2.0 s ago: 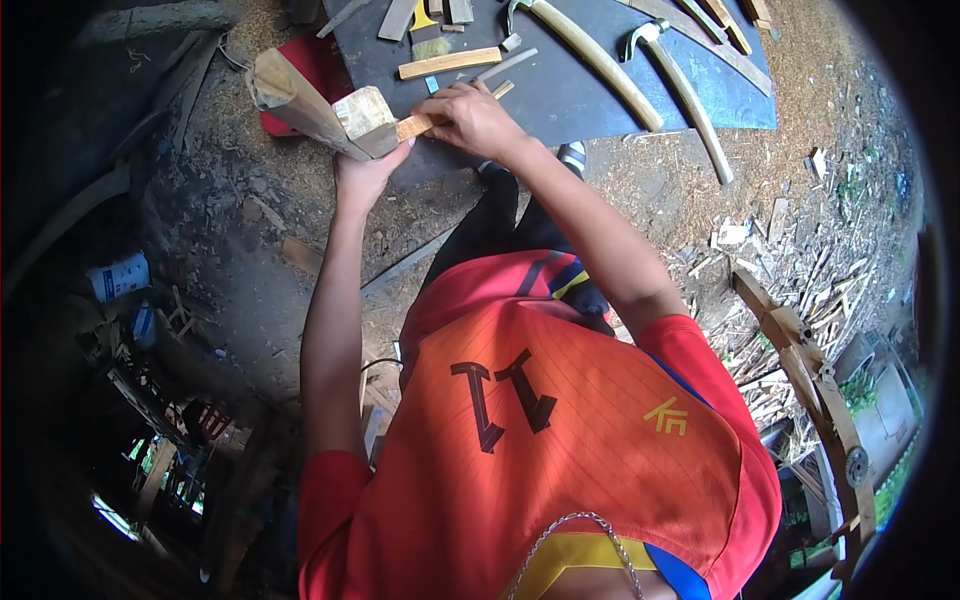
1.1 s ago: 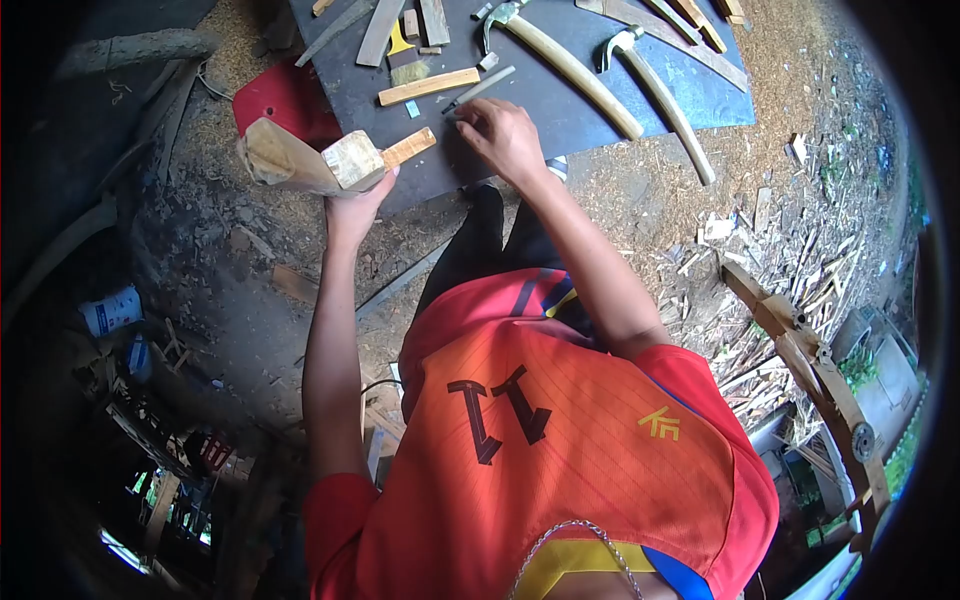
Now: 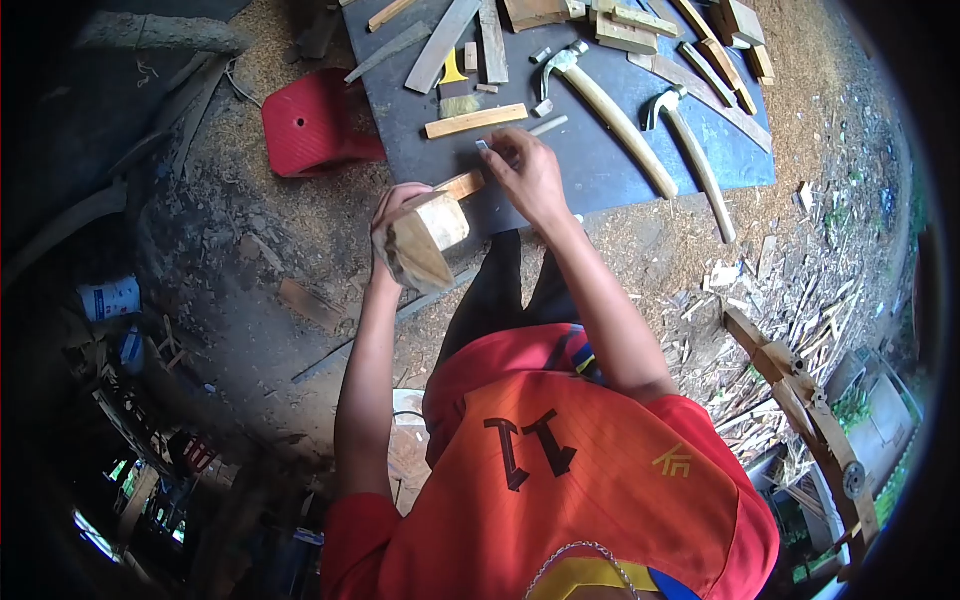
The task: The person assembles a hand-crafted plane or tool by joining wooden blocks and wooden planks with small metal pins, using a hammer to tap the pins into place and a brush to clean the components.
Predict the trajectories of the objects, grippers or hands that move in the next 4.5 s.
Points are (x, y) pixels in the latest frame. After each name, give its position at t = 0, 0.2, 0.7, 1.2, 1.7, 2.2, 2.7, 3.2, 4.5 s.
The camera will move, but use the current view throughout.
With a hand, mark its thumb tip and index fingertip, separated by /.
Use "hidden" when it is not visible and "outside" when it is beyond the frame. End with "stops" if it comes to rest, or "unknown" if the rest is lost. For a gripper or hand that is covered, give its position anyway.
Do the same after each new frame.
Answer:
small thin blue-grey piece: (482, 145) (485, 144) (477, 137) (471, 126) (463, 116) (440, 120) stops
left hand: (441, 211)/(427, 192) (434, 214)/(426, 190) (434, 208)/(423, 184) (439, 207)/(421, 176) (354, 194)/(333, 158) (433, 133)/(435, 111) (436, 122)/(436, 114) stops
right hand: (489, 155)/(494, 144) (493, 154)/(497, 145) (484, 145)/(486, 135) (477, 132)/(480, 126) (472, 120)/(476, 113) (455, 127)/(454, 117) (478, 107)/(479, 91) (575, 98)/(597, 65) (535, 136)/(528, 116)

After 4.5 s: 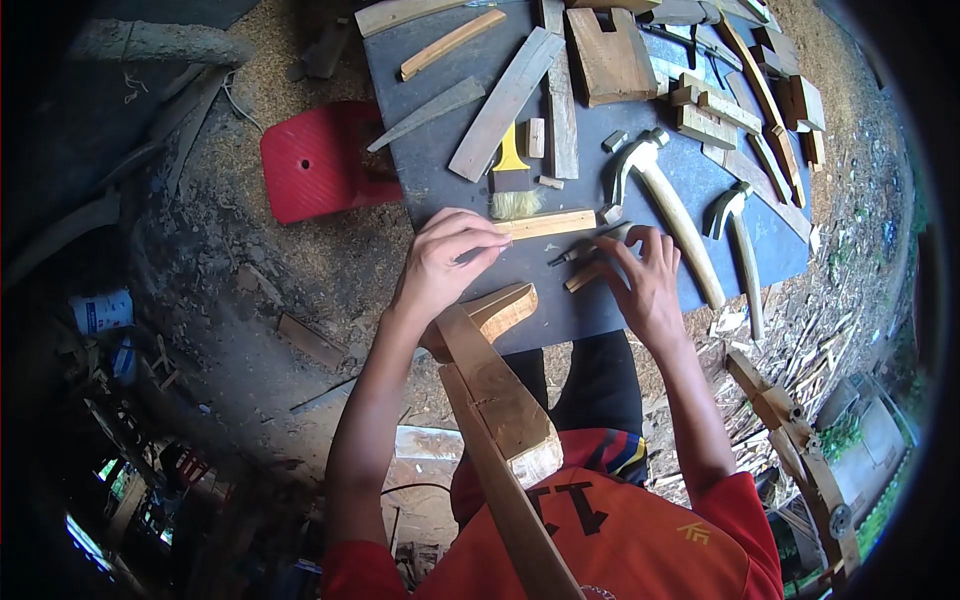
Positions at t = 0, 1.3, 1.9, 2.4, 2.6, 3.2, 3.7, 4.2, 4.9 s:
small knife with pale wooden handle: (593, 244) (540, 283) (534, 266) (530, 253) (529, 250) (528, 249) (534, 254) (571, 256) (591, 197)
small thin blue-grey piece: (510, 242) (517, 243) (517, 240) (517, 237) (517, 239) (516, 237) (515, 237) (514, 236) (497, 218)
left hand: (496, 249)/(503, 237) (505, 253)/(511, 243) (504, 255)/(514, 247) (504, 253)/(515, 245) (503, 254)/(515, 245) (503, 254)/(514, 244) (504, 251)/(512, 241) (502, 246)/(509, 234) (416, 270)/(388, 237)
right hand: (609, 266)/(605, 241) (552, 299)/(561, 287) (548, 299)/(550, 270) (543, 290)/(544, 263) (541, 289)/(543, 262) (538, 284)/(541, 258) (554, 280)/(551, 255) (586, 274)/(585, 264) (543, 258)/(551, 240)

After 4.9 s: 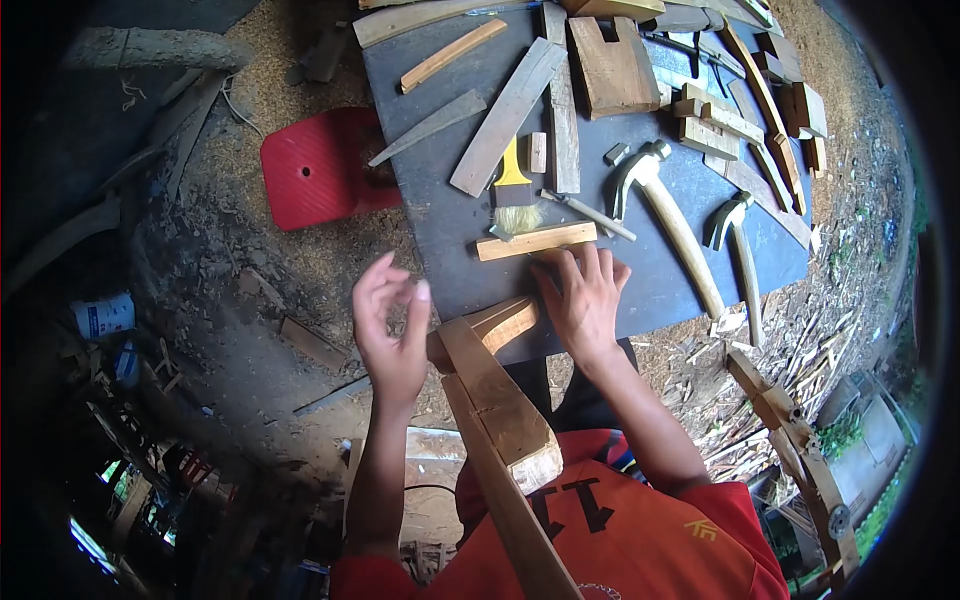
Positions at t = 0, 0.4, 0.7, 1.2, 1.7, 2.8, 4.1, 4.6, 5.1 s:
wooden plane-like assembly with curved hinged piece: (497, 397) (497, 397) (498, 395) (503, 399) (499, 457) hidden hidden hidden hidden
left hand: (419, 290)/(391, 257) (404, 391)/(435, 378) (423, 384)/(492, 376) (455, 352)/(498, 348) (446, 437)/(497, 404) unknown
right hand: (544, 272)/(553, 255) (548, 277)/(548, 266) (560, 329)/(541, 294) (517, 350)/(509, 327) (535, 388)/(515, 368) unknown

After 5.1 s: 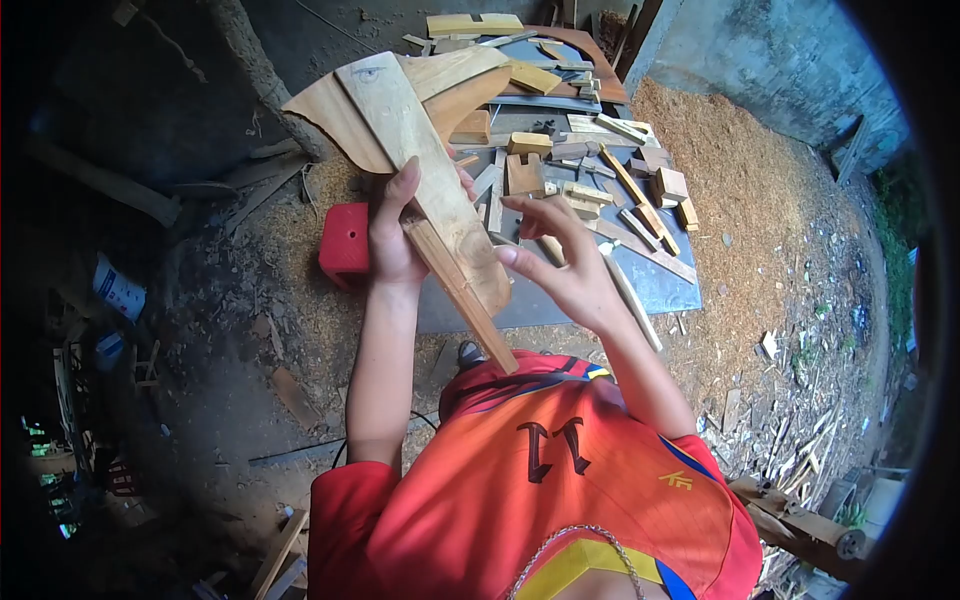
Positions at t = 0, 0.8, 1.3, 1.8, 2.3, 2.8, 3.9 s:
wooden plane-like assembly with curved hinged piece: (425, 168) (438, 128) (441, 137) (432, 153) (416, 155) (379, 177) (406, 195)
left hand: (403, 165)/(448, 149) (444, 142)/(472, 132) (441, 145)/(467, 132) (429, 162)/(456, 145) (410, 168)/(440, 148) (344, 182)/(406, 154) (373, 219)/(434, 184)
right hand: (499, 261)/(512, 206) (473, 269)/(509, 204) (472, 269)/(508, 204) (464, 282)/(498, 213) (446, 286)/(481, 215) (504, 238)/(487, 207) (537, 189)/(546, 124)

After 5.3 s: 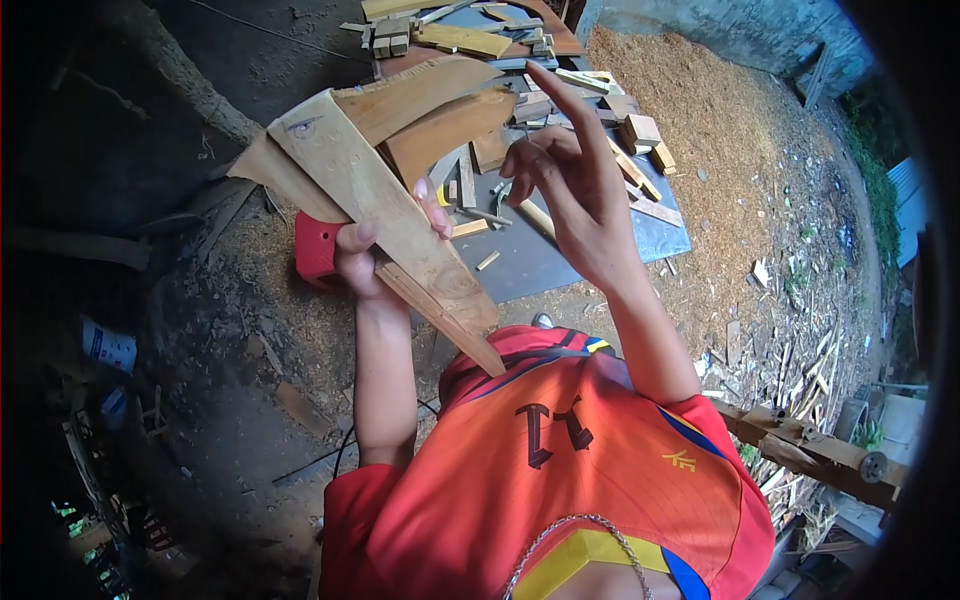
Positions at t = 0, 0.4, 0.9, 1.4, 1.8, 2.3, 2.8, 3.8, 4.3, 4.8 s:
wooden plane-like assembly with curved hinged piece: (375, 195) (385, 188) (399, 187) (396, 193) (390, 195) (392, 195) (391, 197) (393, 198) (396, 202) (399, 203)
left hand: (359, 231)/(410, 165) (365, 230)/(419, 166) (394, 223)/(437, 153) (393, 226)/(437, 157) (386, 228)/(425, 154) (385, 229)/(424, 156) (386, 228)/(426, 164) (385, 231)/(422, 160) stops
right hand: (531, 152)/(529, 81) (535, 140)/(500, 110) (539, 129)/(512, 132) (536, 144)/(514, 102) (532, 156)/(527, 93) (534, 159)/(530, 102) (537, 158)/(528, 106) (541, 158)/(535, 107) (572, 154)/(534, 123) (497, 154)/(492, 153)

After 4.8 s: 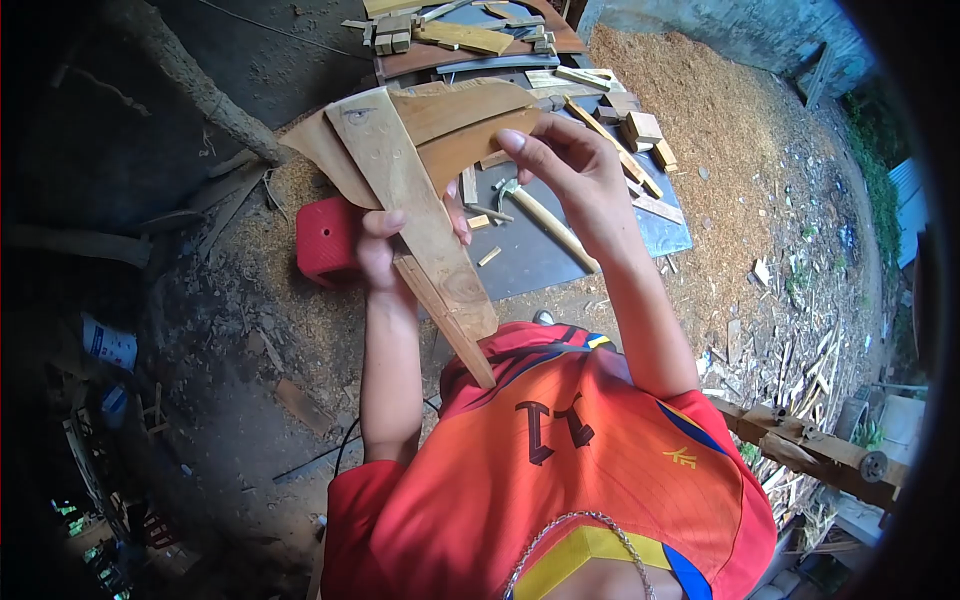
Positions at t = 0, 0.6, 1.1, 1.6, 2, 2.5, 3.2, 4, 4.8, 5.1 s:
wooden plane-like assembly with curved hinged piece: (406, 193) (407, 189) (405, 185) (405, 180) (403, 177) (388, 172) (371, 173) (474, 190) (618, 215) (591, 207)
left hand: (393, 218)/(431, 149) (392, 212)/(433, 150) (389, 208)/(432, 146) (389, 203)/(436, 142) (386, 197)/(430, 138) (371, 192)/(417, 139) (349, 191)/(411, 162) (462, 218)/(486, 168) (618, 232)/(599, 174) (590, 222)/(579, 167)
right hand: (505, 145)/(499, 145) (521, 131)/(510, 132) (522, 130)/(511, 126) (522, 128)/(513, 115) (521, 125)/(512, 111) (493, 122)/(487, 110) (471, 141)/(473, 134) (574, 122)/(559, 127) (686, 156)/(671, 160) (667, 149)/(654, 156)

